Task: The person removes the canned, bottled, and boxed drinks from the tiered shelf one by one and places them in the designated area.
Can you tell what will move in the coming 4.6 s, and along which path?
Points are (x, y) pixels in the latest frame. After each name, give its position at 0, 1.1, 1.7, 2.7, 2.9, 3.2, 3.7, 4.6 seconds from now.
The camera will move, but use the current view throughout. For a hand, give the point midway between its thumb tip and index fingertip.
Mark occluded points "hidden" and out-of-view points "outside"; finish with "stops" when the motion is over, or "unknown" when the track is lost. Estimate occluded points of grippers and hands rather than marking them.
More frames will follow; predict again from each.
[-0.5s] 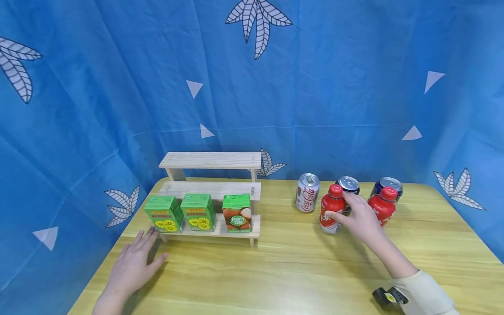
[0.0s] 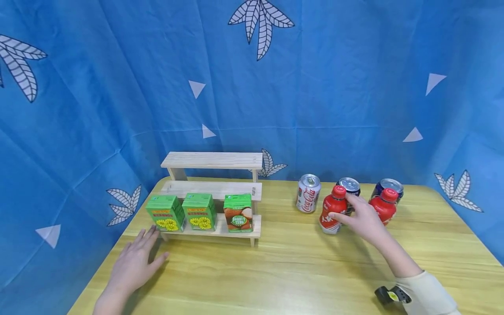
right hand: (336, 206) (343, 194) (336, 199) (287, 210) (279, 209) (267, 208) (250, 207) (239, 205)

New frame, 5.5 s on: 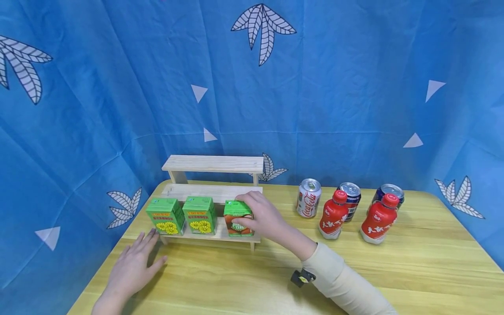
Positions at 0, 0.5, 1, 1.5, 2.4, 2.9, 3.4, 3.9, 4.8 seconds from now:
green and brown drink carton: (239, 218) (240, 217) (253, 219) (274, 227) (306, 238) (325, 244) (348, 247) (369, 250) (410, 253)
right hand: (237, 211) (239, 212) (250, 214) (270, 223) (302, 233) (320, 239) (341, 241) (363, 243) (408, 244)

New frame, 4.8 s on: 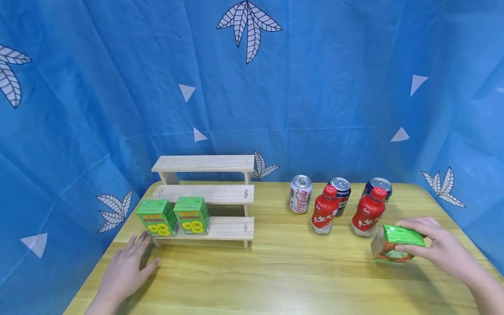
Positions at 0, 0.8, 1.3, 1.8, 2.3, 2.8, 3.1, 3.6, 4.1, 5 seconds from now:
right hand: (396, 235) (405, 236) (408, 235) (407, 230) (406, 230) (407, 230) (400, 233) (368, 244) (343, 255) (286, 253)

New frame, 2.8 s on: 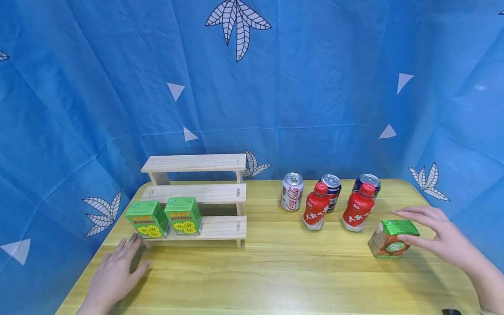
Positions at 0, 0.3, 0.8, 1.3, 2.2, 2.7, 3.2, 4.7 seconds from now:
right hand: (395, 225) (389, 227) (358, 239) (334, 251) (278, 251) (247, 236) (216, 223) (178, 206)

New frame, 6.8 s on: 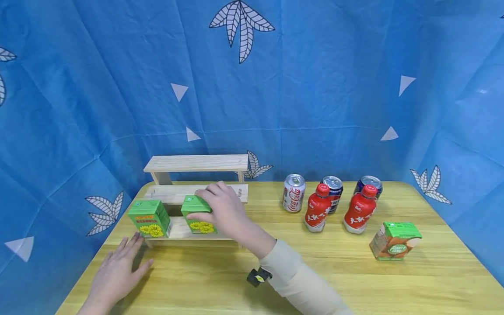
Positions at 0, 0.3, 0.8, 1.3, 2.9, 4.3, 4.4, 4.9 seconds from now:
green carton with yellow flowers: (199, 214) (208, 214) (225, 215) (243, 219) (298, 233) (345, 236) stops
right hand: (195, 206) (204, 205) (220, 208) (237, 212) (291, 224) (340, 228) stops

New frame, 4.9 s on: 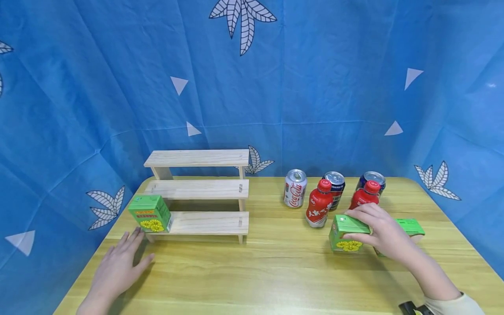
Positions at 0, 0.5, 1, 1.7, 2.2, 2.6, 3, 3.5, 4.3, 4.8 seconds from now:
right hand: (345, 225) (344, 227) (345, 226) (345, 225) (340, 224) (322, 225) (295, 226) (261, 231) (210, 224) (185, 210)

